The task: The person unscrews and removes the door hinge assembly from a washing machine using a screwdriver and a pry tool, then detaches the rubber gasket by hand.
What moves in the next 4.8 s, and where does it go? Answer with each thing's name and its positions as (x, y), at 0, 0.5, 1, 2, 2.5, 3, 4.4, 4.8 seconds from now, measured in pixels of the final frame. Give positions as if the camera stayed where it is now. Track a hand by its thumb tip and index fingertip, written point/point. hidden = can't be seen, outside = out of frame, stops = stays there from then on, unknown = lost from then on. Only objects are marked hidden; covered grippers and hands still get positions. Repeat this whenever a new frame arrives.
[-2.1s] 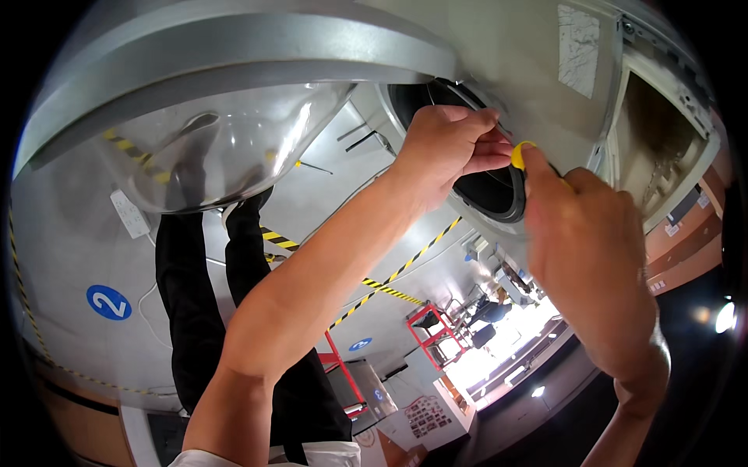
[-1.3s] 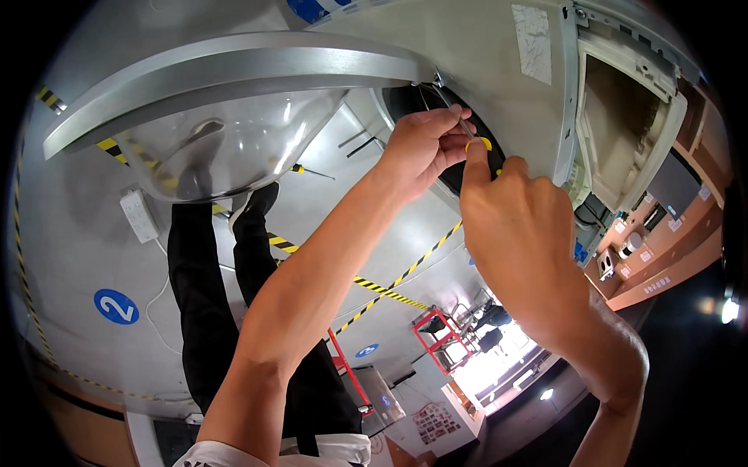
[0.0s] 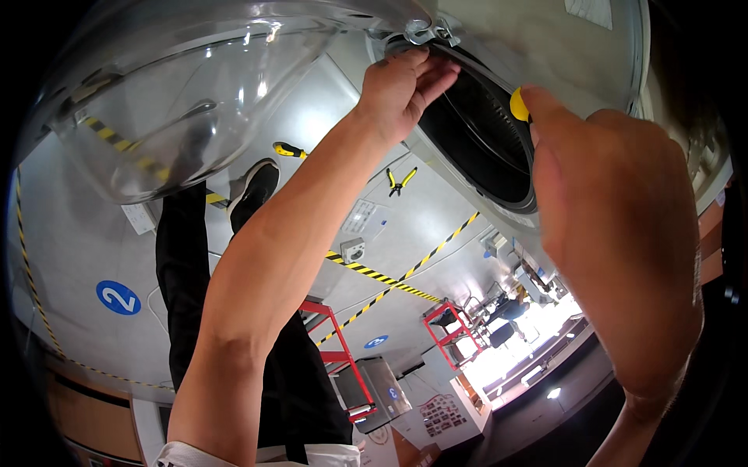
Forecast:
yellow and black flathead screwdriver: (519, 103) (500, 96) (467, 129) (389, 185) (364, 161) (354, 150) (325, 112) (324, 115)
left hand: (423, 47)/(437, 55) (484, 63)/(495, 83) (460, 87)/(477, 91) (380, 74)/(401, 47) (384, 68)/(403, 39) (381, 76)/(406, 47) (356, 74)/(372, 79) (358, 66)/(389, 59)
right hand: (554, 142)/(535, 94) (541, 155)/(517, 102) (469, 199)/(466, 139) (380, 222)/(409, 199) (347, 192)/(367, 170) (331, 180)/(351, 160) (300, 137)/(319, 126) (296, 139)/(316, 133)

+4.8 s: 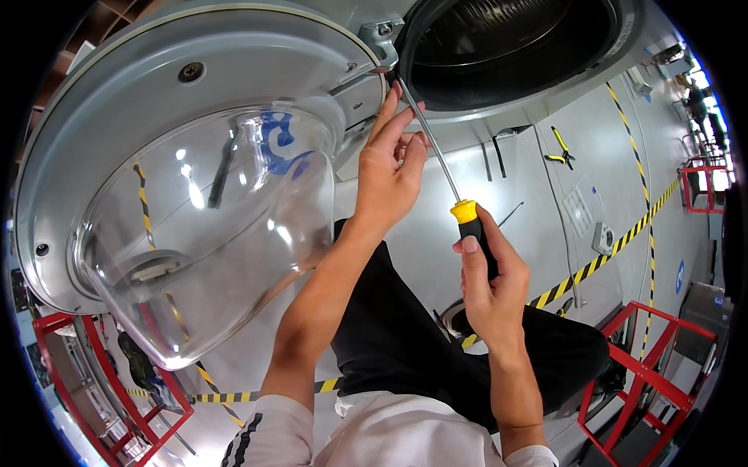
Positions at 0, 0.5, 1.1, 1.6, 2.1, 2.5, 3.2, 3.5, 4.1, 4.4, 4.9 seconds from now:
yellow and black flathead screwdriver: (458, 198) (484, 138) (447, 79) (448, 81) (445, 79) (446, 84) (436, 84) (441, 83) (427, 90) (430, 91) (443, 81)
left hand: (415, 140)/(416, 105) (423, 144)/(426, 111) (416, 141)/(405, 93) (424, 146)/(412, 101) (431, 144)/(404, 93) (425, 138)/(404, 97) (425, 149)/(418, 120) (423, 146)/(418, 126) (411, 143)/(402, 124) (416, 142)/(407, 123) (417, 137)/(405, 107)
right hand: (469, 242)/(475, 216) (448, 151)/(454, 153) (405, 74)/(412, 73) (407, 80)/(407, 74) (405, 74)/(410, 72) (401, 81)/(410, 80) (396, 81)/(409, 81) (399, 82)/(409, 80) (396, 84)/(411, 80) (402, 82)/(413, 77) (407, 82)/(415, 78)

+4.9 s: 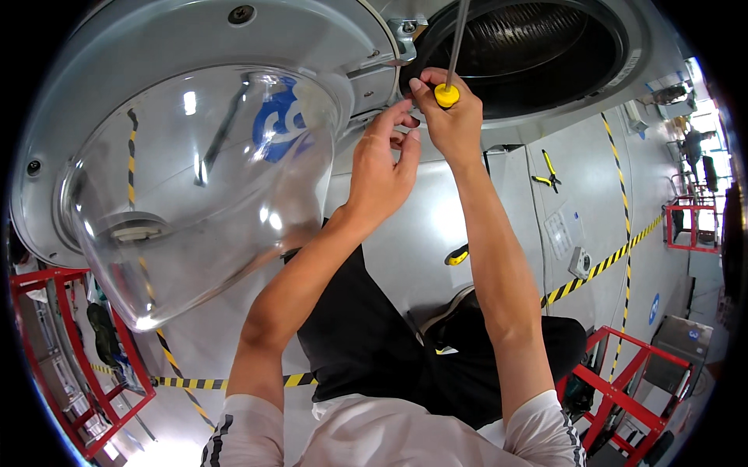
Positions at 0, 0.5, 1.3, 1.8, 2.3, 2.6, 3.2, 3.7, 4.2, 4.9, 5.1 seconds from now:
yellow and black flathead screwdriver: (449, 88) (430, 86) (433, 85) (418, 84) (439, 80) (445, 79) (439, 87) (470, 131) (477, 206) (493, 258) (487, 258)
left hand: (417, 136)/(410, 106) (418, 143)/(410, 110) (399, 149)/(394, 113) (404, 149)/(405, 112) (409, 144)/(400, 112) (408, 145)/(400, 114) (408, 149)/(401, 118) (415, 142)/(408, 108) (417, 142)/(405, 109) (403, 179)/(401, 170) (414, 147)/(404, 122)
right hand: (415, 83)/(423, 81) (407, 81)/(419, 79) (408, 79)/(420, 74) (405, 78)/(419, 79) (415, 80)/(425, 76) (414, 78)/(421, 71) (409, 79)/(415, 77) (442, 119)/(444, 111) (456, 219)/(473, 206) (491, 276)/(483, 254) (479, 283)/(484, 261)

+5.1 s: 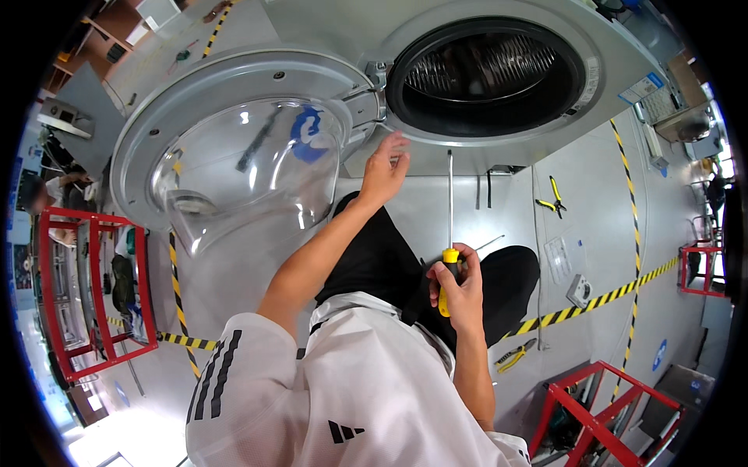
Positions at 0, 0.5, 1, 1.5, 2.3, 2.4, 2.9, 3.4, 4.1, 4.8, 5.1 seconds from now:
yellow and black flathead screwdriver: (451, 245) (447, 230) (433, 200) (419, 183) (424, 182) (424, 183) (422, 196) (460, 160) (469, 185) (471, 171) (471, 166)
left hand: (407, 156)/(402, 136) (393, 107)/(414, 107) (393, 104)/(409, 103) (399, 108)/(410, 105) (399, 109)/(412, 105) (402, 109)/(413, 105) (402, 109)/(411, 106) (396, 109)/(409, 107) (402, 114)/(414, 119) (413, 135)/(403, 117) (422, 132)/(402, 104)
right hand: (440, 264)/(450, 249) (438, 249)/(449, 234) (427, 222)/(437, 199) (418, 208)/(422, 181) (425, 210)/(426, 176) (424, 210)/(427, 175) (415, 217)/(426, 189) (433, 147)/(433, 151) (441, 180)/(442, 173) (455, 159)/(447, 161) (452, 165)/(449, 163)

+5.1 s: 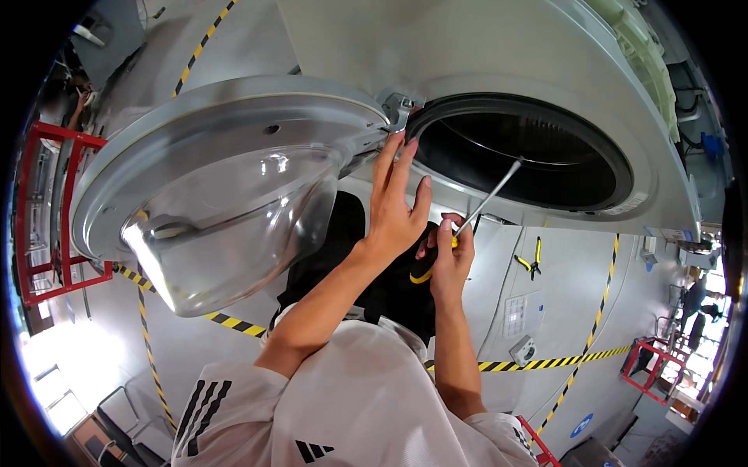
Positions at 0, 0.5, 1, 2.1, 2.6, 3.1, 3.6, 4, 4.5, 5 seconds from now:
yellow and black flathead screwdriver: (462, 229) (469, 185) (450, 146) (456, 144) (461, 146) (448, 148) (445, 142) (438, 148) stops
left hand: (424, 181)/(414, 142) (424, 179)/(417, 140) (407, 174)/(405, 143) (417, 167)/(410, 129) (425, 173)/(411, 133) (406, 181)/(404, 138) (413, 182)/(407, 146) (419, 190)/(412, 145) (433, 200)/(411, 144) (427, 199)/(397, 145)
right hand: (443, 222)/(441, 215) (437, 160)/(450, 153) (417, 130)/(435, 127) (422, 131)/(435, 124) (427, 131)/(436, 127) (418, 128)/(433, 134) (419, 129)/(436, 132) (413, 134)/(435, 133) (415, 140)/(430, 135) (411, 140)/(428, 140)

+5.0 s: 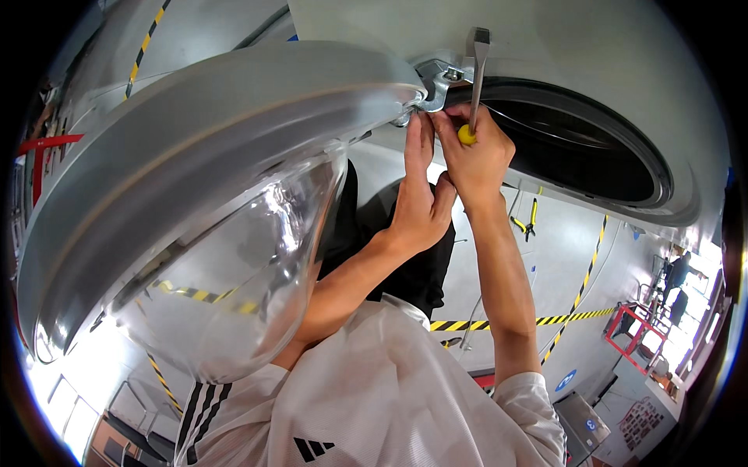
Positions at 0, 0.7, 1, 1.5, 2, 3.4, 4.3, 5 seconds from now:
yellow and black flathead screwdriver: (470, 128) (458, 128) (467, 133) (453, 127) (464, 131) (482, 112) (495, 111) (473, 121)
left hand: (447, 181)/(417, 117) (446, 187)/(426, 128) (448, 183)/(424, 120) (436, 182)/(416, 116) (438, 174)/(424, 113) (465, 178)/(447, 105) (437, 170)/(424, 125) (433, 118)/(458, 111)
right hand: (433, 112)/(453, 115) (431, 116)/(449, 121) (439, 124)/(445, 115) (428, 116)/(439, 118) (438, 117)/(447, 108) (451, 103)/(468, 123) (460, 96)/(472, 104) (439, 114)/(465, 94)

